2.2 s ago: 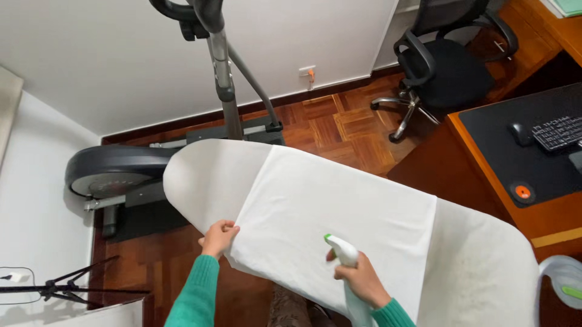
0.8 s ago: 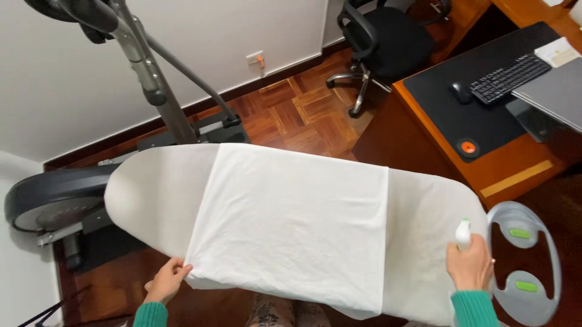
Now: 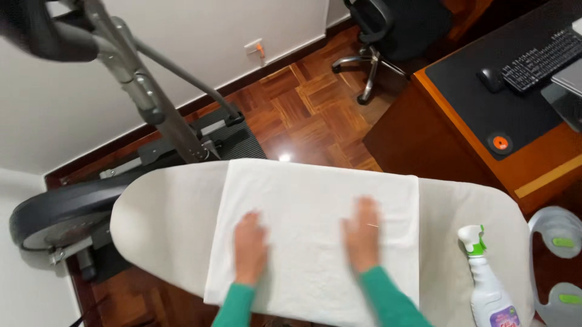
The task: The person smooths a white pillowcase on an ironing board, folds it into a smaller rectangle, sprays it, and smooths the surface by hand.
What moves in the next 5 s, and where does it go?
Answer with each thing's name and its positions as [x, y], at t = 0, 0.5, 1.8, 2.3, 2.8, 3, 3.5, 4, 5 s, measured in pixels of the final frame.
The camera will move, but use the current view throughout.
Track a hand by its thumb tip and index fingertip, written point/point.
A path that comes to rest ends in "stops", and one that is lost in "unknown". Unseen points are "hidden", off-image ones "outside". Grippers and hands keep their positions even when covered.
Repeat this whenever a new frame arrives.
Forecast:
left hand: [258, 233]/[258, 219] [296, 213]/[285, 191] [252, 178]/[263, 166] [263, 183]/[275, 174] [268, 194]/[279, 173] [297, 208]/[311, 189] [292, 288]/[307, 270] [289, 241]/[305, 240] [325, 192]/[336, 174]
right hand: [348, 221]/[363, 200] [305, 218]/[319, 195] [277, 218]/[277, 197] [231, 248]/[229, 221] unknown

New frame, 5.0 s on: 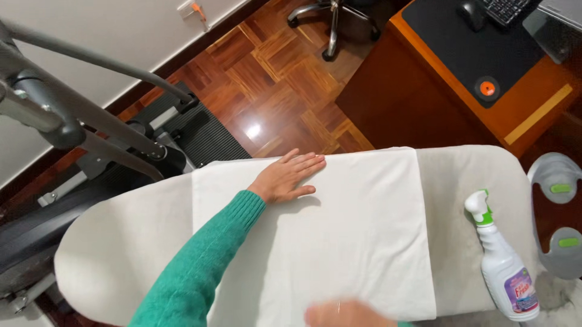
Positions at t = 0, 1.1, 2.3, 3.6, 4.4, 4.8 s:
left hand: [317, 192]/[325, 165] outside [363, 186]/[368, 165] outside/[394, 320] [400, 180]/[408, 164] [399, 180]/[410, 162]

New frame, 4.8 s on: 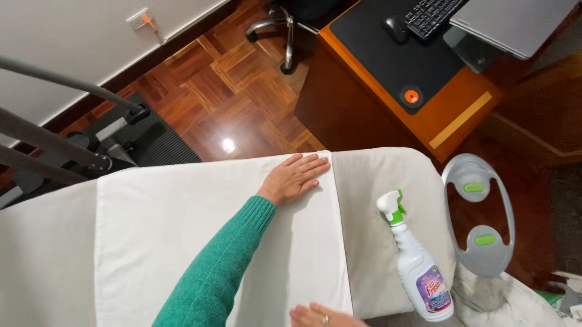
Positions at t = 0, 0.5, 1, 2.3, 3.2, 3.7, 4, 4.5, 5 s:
white pillowcase: [218, 243] [218, 243] [218, 243] [229, 222] [235, 235] [235, 235] [235, 235] [235, 235] [244, 235]
left hand: [318, 181]/[329, 164] [220, 217]/[213, 197] [214, 202]/[200, 178] [116, 159]/[108, 151] [161, 223]/[137, 199] [198, 216]/[185, 192] [188, 217]/[169, 193] [98, 215]/[84, 210] [103, 189]/[106, 192]
right hand: outside/[293, 321] [291, 237]/[286, 217] [243, 196]/[253, 169] [313, 147]/[322, 141] [293, 206]/[305, 179] [230, 216]/[238, 189] [232, 212]/[238, 183] [333, 188]/[345, 175] [332, 159]/[341, 163]

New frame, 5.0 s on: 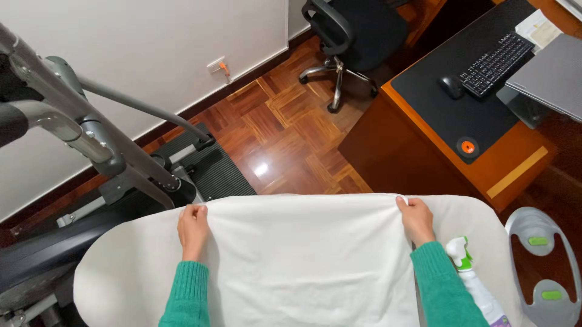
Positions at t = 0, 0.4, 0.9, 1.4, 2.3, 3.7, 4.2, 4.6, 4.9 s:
white spray bottle with green nozzle: [478, 291] [478, 291] [478, 291] [478, 291] [478, 291] [478, 291] [496, 315] [492, 316] outside
left hand: [203, 208]/[203, 211] [217, 187]/[209, 186] [205, 236]/[207, 242] [211, 273]/[195, 293] [192, 290]/[179, 284] [221, 223]/[207, 203] [352, 271]/[354, 241] outside outside
right hand: [396, 198]/[403, 203] [398, 180]/[406, 186] [410, 235]/[409, 243] [402, 267]/[413, 286] [408, 282]/[420, 278] [376, 219]/[400, 202] [439, 264]/[474, 254] [469, 294]/[462, 276] outside

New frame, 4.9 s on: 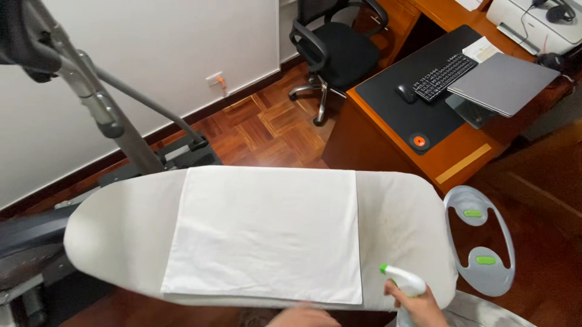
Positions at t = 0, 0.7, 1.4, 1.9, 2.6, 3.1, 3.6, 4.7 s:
white spray bottle with green nozzle: [407, 298] [419, 317] [293, 322] outside outside [434, 264] [415, 254] [413, 258]
left hand: outside/[339, 326] [176, 280]/[162, 280] [105, 312]/[99, 318] [57, 301]/[57, 303] [91, 261]/[91, 260] [123, 256]/[124, 255] [180, 239]/[178, 232] [246, 212]/[236, 193]
right hand: [386, 283]/[385, 289] [388, 308]/[401, 304] [265, 316]/[271, 318] [230, 321]/[236, 319] outside [415, 231]/[433, 234] [371, 209]/[398, 200] [292, 213]/[306, 193]

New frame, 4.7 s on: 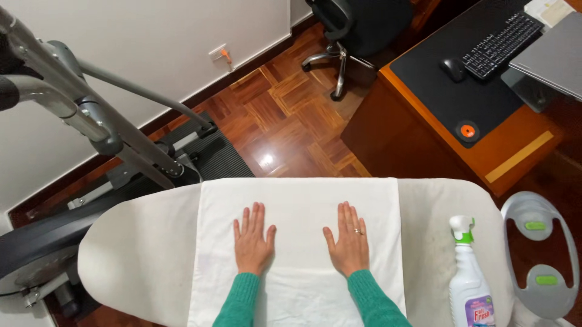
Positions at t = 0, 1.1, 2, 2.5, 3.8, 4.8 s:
left hand: [273, 227]/[261, 205] [191, 270]/[181, 273] [188, 293]/[189, 298] [252, 253]/[247, 228] [230, 275]/[231, 257] [222, 279]/[222, 257]
right hand: [326, 228]/[341, 204] [336, 224]/[356, 202] [213, 292]/[217, 254] outside/[154, 324] [233, 282]/[234, 257] [239, 272]/[243, 251]

